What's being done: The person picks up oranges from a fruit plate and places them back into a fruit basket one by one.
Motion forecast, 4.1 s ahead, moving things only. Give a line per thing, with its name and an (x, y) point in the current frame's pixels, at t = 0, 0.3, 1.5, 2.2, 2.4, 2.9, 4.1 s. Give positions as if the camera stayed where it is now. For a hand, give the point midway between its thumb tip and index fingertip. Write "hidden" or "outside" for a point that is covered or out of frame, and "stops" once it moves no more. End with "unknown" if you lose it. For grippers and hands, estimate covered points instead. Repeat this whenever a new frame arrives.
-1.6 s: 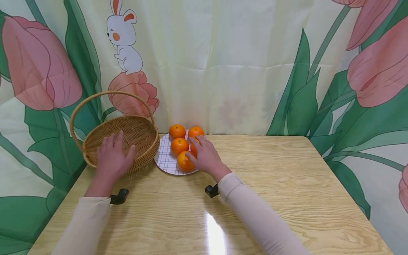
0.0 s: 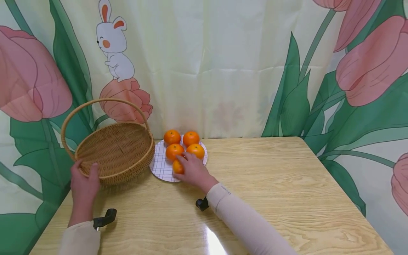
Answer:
orange: (180, 166) (179, 166) (150, 147) (129, 143) (124, 146) (118, 154) (97, 159)
right hand: (177, 166) (177, 166) (152, 147) (134, 144) (129, 147) (125, 157) (141, 151)

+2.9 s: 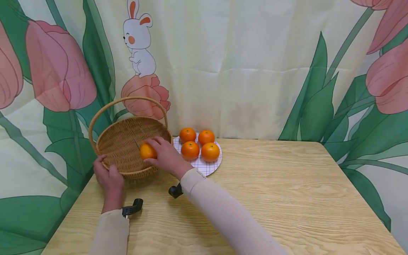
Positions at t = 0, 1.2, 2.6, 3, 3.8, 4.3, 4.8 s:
orange: (149, 151) (135, 161) stops
orange: (210, 152) (210, 152) (209, 150) (209, 151) (207, 143) (198, 144) (187, 142)
right hand: (145, 152) (160, 147) (204, 150) (206, 152) (206, 145) (196, 142) (184, 142)

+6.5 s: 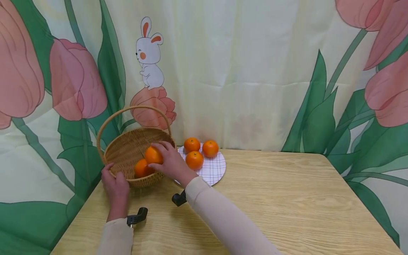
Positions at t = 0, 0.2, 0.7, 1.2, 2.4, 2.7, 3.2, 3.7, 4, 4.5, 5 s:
orange: (154, 155) (155, 157) (157, 163) (150, 153) stops
orange: (194, 160) (194, 160) (194, 160) (194, 160) (193, 159) (193, 159) (194, 160) (194, 160) (193, 159) (190, 156) (185, 149)
right hand: (151, 155) (151, 157) (154, 160) (165, 155) (189, 158) (191, 159) (191, 161) (192, 160) (192, 159) (188, 156) (182, 149)

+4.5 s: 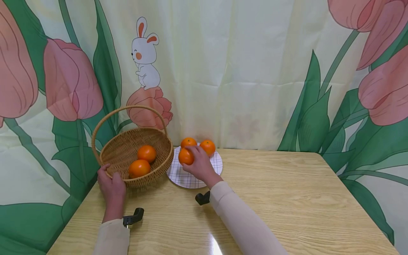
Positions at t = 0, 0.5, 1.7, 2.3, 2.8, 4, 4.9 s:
orange: (187, 156) (181, 149) (156, 150) (154, 157) (151, 166) stops
right hand: (185, 156) (179, 149) (152, 150) (150, 156) (161, 153) (200, 143) (205, 147)

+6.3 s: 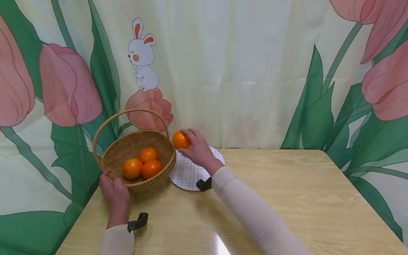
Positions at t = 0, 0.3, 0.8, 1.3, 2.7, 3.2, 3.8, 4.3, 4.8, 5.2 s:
orange: (182, 140) (168, 142) (162, 146) (162, 153) (161, 156) stops
right hand: (181, 140) (168, 143) (160, 148) (159, 153) (185, 147) (187, 145) (188, 145) stops

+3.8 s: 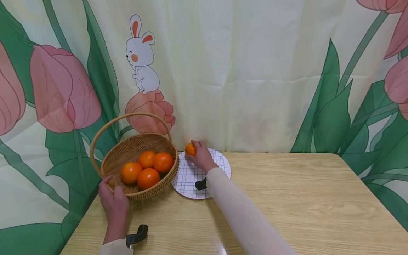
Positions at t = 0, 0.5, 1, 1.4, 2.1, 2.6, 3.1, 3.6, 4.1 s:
orange: (192, 149) (192, 151) (192, 152) (193, 154) (193, 153) (191, 151) (187, 150) (174, 150) (164, 154)
right hand: (191, 149) (192, 150) (192, 151) (193, 152) (193, 151) (191, 149) (187, 147) (174, 147) (165, 151)

